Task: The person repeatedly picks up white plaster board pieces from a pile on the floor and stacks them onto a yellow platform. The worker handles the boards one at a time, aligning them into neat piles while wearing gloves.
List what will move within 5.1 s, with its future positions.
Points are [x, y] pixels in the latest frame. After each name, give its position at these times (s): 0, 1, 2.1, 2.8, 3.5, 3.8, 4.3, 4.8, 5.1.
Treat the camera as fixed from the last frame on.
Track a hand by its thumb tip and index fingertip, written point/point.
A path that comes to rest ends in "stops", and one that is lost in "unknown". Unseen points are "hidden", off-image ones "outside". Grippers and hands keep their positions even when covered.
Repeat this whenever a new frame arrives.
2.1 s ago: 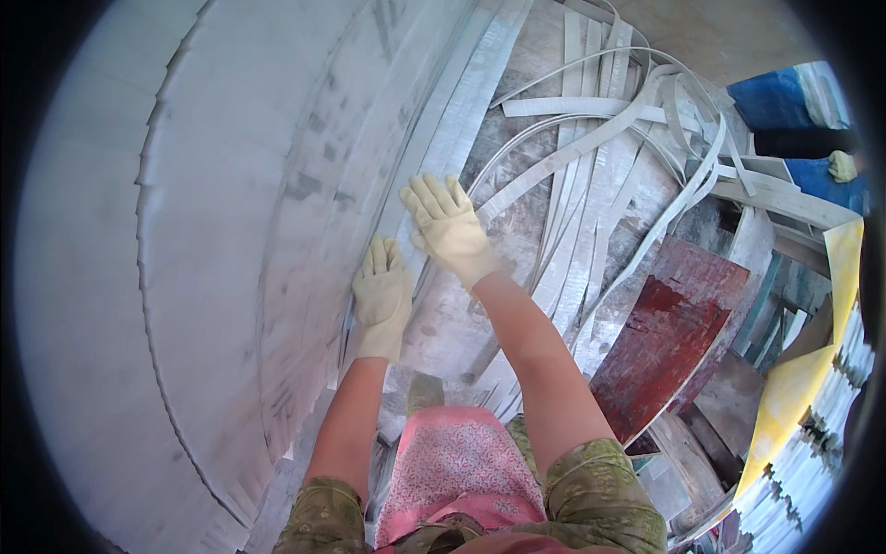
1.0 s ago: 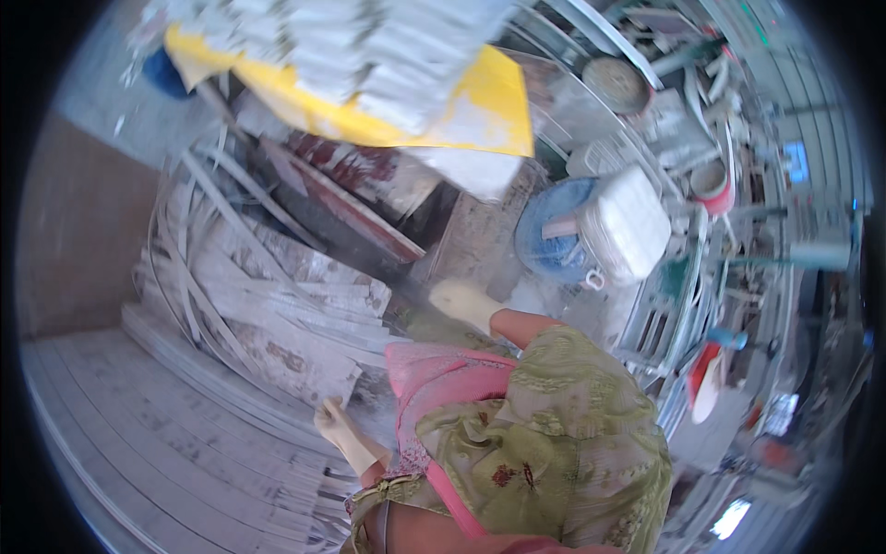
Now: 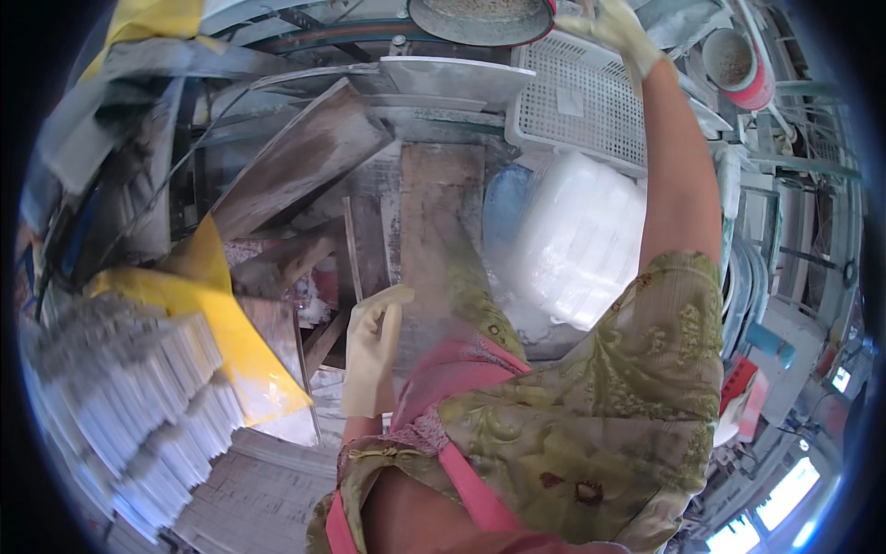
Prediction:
bundle of white tiles: hidden outside [282, 75] [247, 387] [255, 394] [258, 392] [250, 390] [227, 378] [230, 375]
white square tile: hidden hidden outside outside outside outside outside [211, 368] [233, 359]
left hand: [389, 308]/[400, 299] [369, 208]/[382, 212] [270, 172]/[275, 170] [239, 391]/[246, 387] [239, 388]/[248, 397] [246, 388]/[256, 397] [236, 364]/[254, 373] [222, 378]/[235, 371] [206, 366]/[227, 360]
right hand: [555, 27]/outside outside [322, 108]/[254, 49] [315, 53]/[296, 44] outside outside outside [211, 395]/[205, 369] [242, 407]/[237, 377]

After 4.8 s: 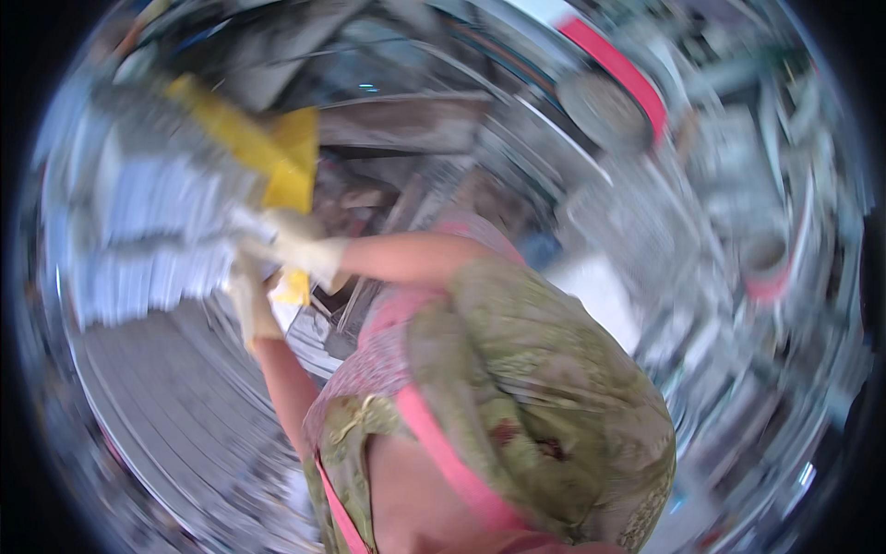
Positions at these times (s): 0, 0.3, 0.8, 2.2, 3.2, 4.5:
bundle of white tiles: [249, 242] [251, 242] hidden hidden [278, 240] [268, 249]
thin white tile piece: hidden [625, 213] [625, 213] [624, 242] hidden hidden
left hand: [242, 239]/[249, 242] [236, 221]/[252, 229] [297, 207]/[301, 222] [383, 174]/[371, 191] [247, 255]/[265, 264] [260, 236]/[257, 264]
right hand: [237, 245]/[242, 222] [248, 273]/[255, 247] [597, 190]/[585, 198] [633, 245]/[634, 246] [283, 194]/[287, 204] [580, 61]/[571, 26]

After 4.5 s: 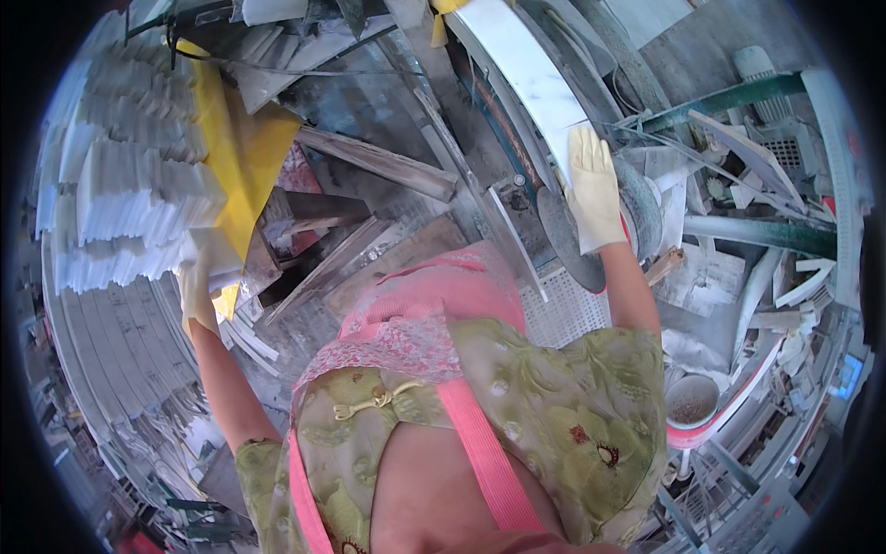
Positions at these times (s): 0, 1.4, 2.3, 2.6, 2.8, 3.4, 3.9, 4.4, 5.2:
white square tile: [573, 152] [262, 208] hidden hidden hidden hidden hidden hidden hidden
white square tile: hidden [525, 81] [525, 81] [535, 85] [534, 77] [483, 19] [486, 38] [231, 221] hidden
left hand: [205, 246]/[202, 259] [217, 246]/[217, 261] [214, 258]/[204, 271] [211, 260]/[200, 268] [210, 264]/[195, 268] [218, 255]/[195, 267] [223, 248]/[193, 258] [219, 240]/[210, 256] [235, 241]/[201, 259]
right hand: [567, 171]/[575, 131] [260, 194]/[270, 202] [475, 103]/[470, 92] [547, 117]/[541, 73] [536, 99]/[532, 62] [503, 64]/[491, 28] [483, 26]/[488, 29] [222, 228]/[236, 211] [259, 269]/[252, 230]

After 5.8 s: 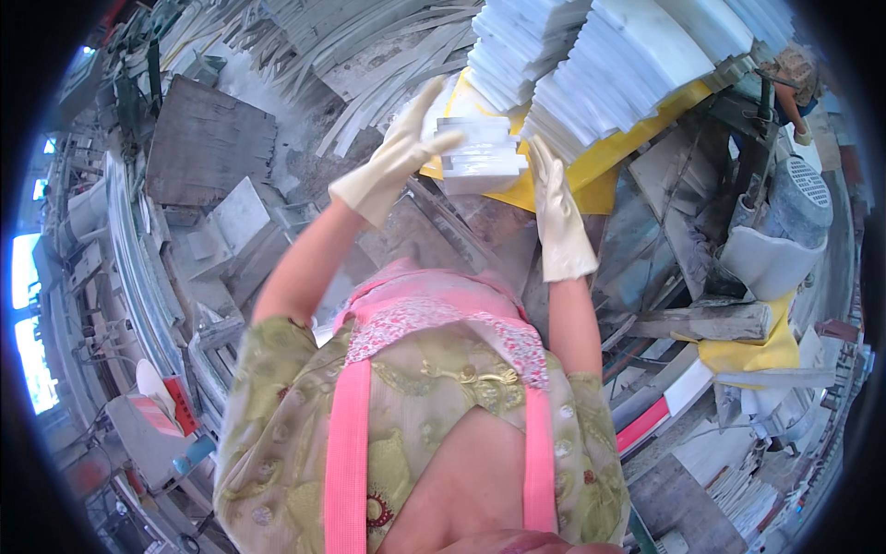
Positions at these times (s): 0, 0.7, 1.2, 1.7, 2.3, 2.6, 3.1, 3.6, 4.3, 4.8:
bundle of white tiles: [479, 152] [477, 152] [476, 154] [475, 164] [454, 184] [370, 174] [366, 88] outside outside outside
left hand: [469, 148]/[444, 90] [450, 136]/[444, 118] [477, 144]/[462, 123] [441, 148]/[451, 126] [352, 61]/[363, 76] [301, 23]/[312, 31] outside outside outside outside
right hand: [558, 157]/[536, 136] [504, 157]/[508, 128] [509, 196]/[476, 113] [495, 194]/[477, 123] [450, 174]/[503, 176] [352, 189]/[421, 152] [356, 103]/[405, 84] outside outside outside

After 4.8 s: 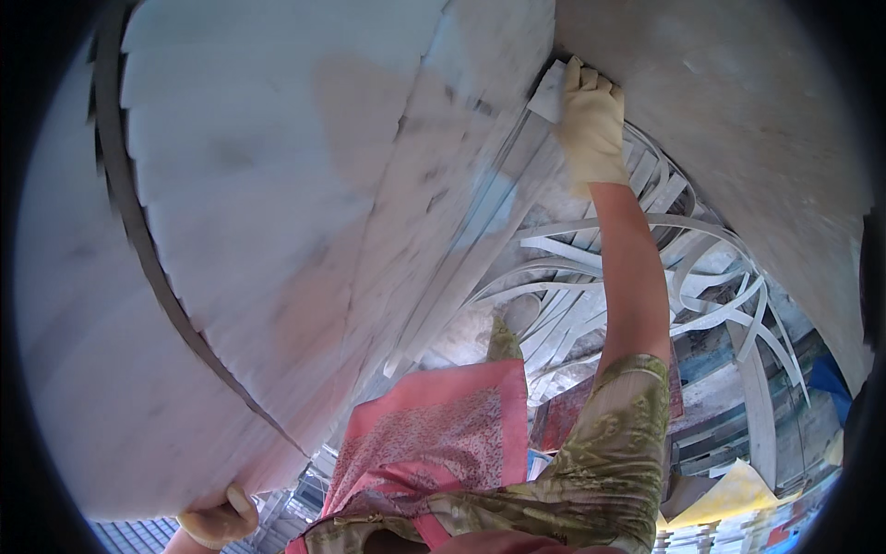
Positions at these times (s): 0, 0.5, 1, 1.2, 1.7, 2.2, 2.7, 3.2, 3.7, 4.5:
bundle of white tiles: [552, 93] [572, 88] stops
left hand: [197, 483]/[155, 491] [200, 477]/[156, 474] [207, 480]/[175, 461] [211, 480]/[187, 458] [203, 467]/[160, 455] [194, 463]/[127, 458] [257, 520]/outside [306, 487]/[307, 505] [282, 423]/[274, 428] [242, 360]/[221, 331]
right hand: [562, 108]/[574, 52] [562, 116]/[586, 72] [609, 105]/[625, 95] [612, 103]/[623, 95] [606, 106]/[595, 99] [609, 163]/[642, 142] [553, 377]/[556, 374] [504, 465]/[503, 458] outside [468, 487]/[466, 480]

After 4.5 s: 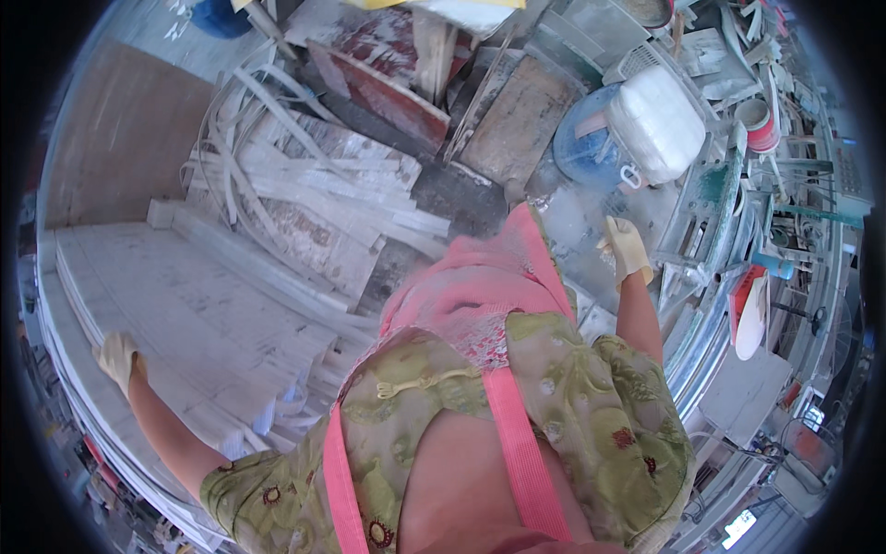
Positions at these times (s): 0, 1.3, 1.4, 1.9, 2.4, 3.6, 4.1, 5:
white square tile: hidden outside outside outside hidden outside [429, 20] [441, 21]
left hand: [119, 329]/[117, 334] outside outside outside outside outside outside/[426, 13] outside/[433, 12]
right hand: [608, 218]/[601, 227] [651, 7]/[650, 8] outside outside unknown

